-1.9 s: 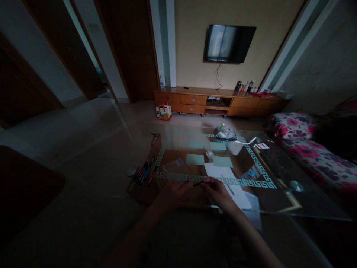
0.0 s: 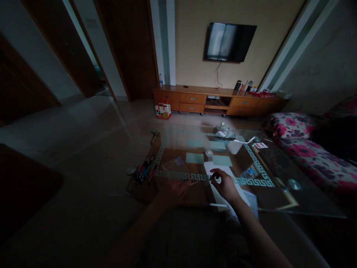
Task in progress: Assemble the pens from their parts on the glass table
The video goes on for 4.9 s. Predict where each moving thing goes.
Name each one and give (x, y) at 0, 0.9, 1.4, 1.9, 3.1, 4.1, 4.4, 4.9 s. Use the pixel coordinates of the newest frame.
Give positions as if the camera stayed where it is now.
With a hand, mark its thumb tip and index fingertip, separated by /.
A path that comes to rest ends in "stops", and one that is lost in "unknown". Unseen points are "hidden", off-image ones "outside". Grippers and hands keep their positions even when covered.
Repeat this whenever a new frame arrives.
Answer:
thin white pen refill: (195, 183) (193, 183) (190, 182) hidden (191, 182) (192, 181) (192, 181) (189, 175)
left hand: (187, 189)/(192, 185) (186, 189)/(191, 184) (186, 188)/(190, 182) (187, 190)/(191, 182) (185, 189)/(191, 182) (185, 189)/(191, 183) (185, 189)/(191, 183) (186, 184)/(189, 177)
right hand: (215, 179)/(211, 172) (211, 183)/(207, 176) (207, 183)/(204, 175) (197, 192)/(193, 177) (213, 177)/(212, 171) (208, 183)/(205, 177) (207, 183)/(205, 177) (212, 177)/(209, 172)

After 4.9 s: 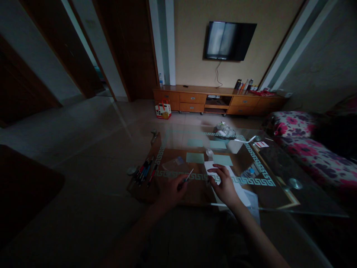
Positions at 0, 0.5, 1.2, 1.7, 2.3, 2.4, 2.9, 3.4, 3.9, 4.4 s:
blue pen barrel: (182, 185) (184, 187) (185, 190) (184, 188) (183, 186) (183, 186) (183, 186) (184, 184) (184, 184) (190, 187)
thin white pen refill: (189, 175) (190, 173) (198, 174) (202, 175) stops
left hand: (186, 184)/(189, 177) (189, 180)/(190, 173) (193, 186)/(193, 174) (191, 184)/(191, 174) (190, 182)/(190, 173) (189, 182)/(190, 174) (189, 182)/(190, 174) (189, 182)/(189, 175) (190, 184)/(188, 181) (195, 191)/(194, 181)
right hand: (213, 177)/(210, 171) (194, 189)/(191, 180) (199, 185)/(196, 174) (202, 186)/(201, 176) (202, 189)/(198, 187) (203, 189)/(199, 189) (205, 190)/(201, 191) (205, 190)/(201, 191) (206, 190)/(201, 189) (200, 180)/(197, 182)

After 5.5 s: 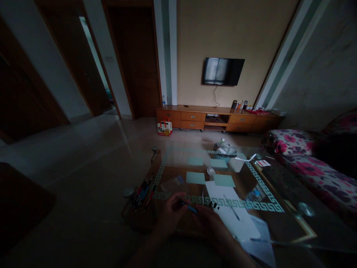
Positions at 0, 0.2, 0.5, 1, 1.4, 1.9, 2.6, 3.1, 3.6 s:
blue pen barrel: (189, 207) (188, 204) (189, 207) (186, 199) (191, 201) (190, 202) (189, 205) stops
left hand: (188, 205)/(185, 195) (185, 204)/(183, 195) (186, 209)/(187, 202) (189, 206)/(188, 201) (192, 207)/(192, 199) (192, 208)/(192, 203) (193, 210)/(194, 201) (186, 216)/(189, 203) (180, 239)/(186, 211)
right hand: (200, 209)/(198, 207) (200, 211)/(198, 206) (199, 211)/(199, 204) (199, 215)/(199, 209) (201, 216)/(196, 213) (201, 214)/(195, 215) (200, 217)/(196, 216) (203, 221)/(202, 225) (206, 229)/(206, 229)

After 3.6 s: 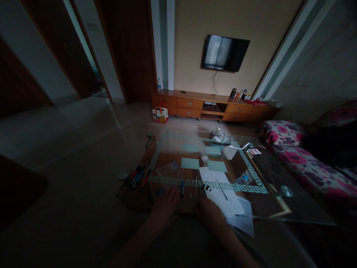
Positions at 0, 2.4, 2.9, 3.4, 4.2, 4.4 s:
right hand: (198, 207)/(198, 207) (194, 209)/(189, 211) (194, 208)/(187, 210) (193, 209)/(186, 208) stops

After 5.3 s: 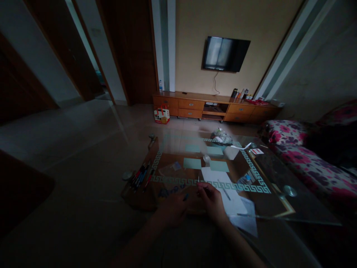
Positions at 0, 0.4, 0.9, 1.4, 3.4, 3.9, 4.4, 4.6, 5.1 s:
blue pen barrel: (186, 197) (188, 197) (189, 197) (189, 196) (184, 188) stops
thin white pen refill: (199, 182) (199, 182) (199, 182) (199, 182) hidden (200, 190) (197, 195) (197, 197) (194, 193)
left hand: (184, 210)/(191, 204) (186, 211)/(196, 201) (187, 209)/(197, 200) (188, 208)/(196, 199) (186, 192)/(188, 179) (186, 192)/(188, 179) (186, 192)/(188, 179) (186, 192)/(188, 179) (186, 190)/(185, 177)

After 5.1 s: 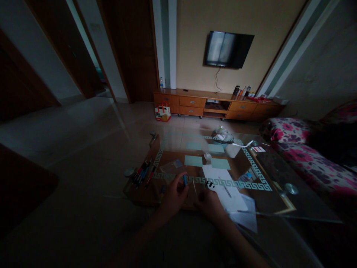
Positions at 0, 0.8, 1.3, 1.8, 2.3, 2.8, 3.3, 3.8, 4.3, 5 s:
blue pen barrel: (185, 182) (187, 186) (189, 192) (192, 193) (194, 193) (196, 193) (198, 195) (198, 196) (197, 197) (196, 201)
thin white pen refill: (195, 190) (204, 183) (208, 181) (204, 184) (202, 184) (202, 184) (203, 183) (202, 183) (201, 184) (197, 186)
left hand: (187, 186)/(187, 174) (190, 190)/(191, 187) (192, 195)/(194, 190) (194, 198)/(197, 196) (195, 198)/(197, 196) (197, 197)/(198, 203) (199, 200)/(199, 206) (200, 200)/(199, 205) (200, 201)/(200, 206) (198, 206)/(198, 192)
right hand: (199, 201)/(200, 202) (203, 183)/(202, 187) (209, 180)/(207, 181) (207, 181)/(204, 186) (206, 182)/(204, 185) (205, 182)/(203, 185) (203, 184)/(202, 185) (203, 184)/(202, 187) (202, 185)/(201, 188) (198, 189)/(196, 191)

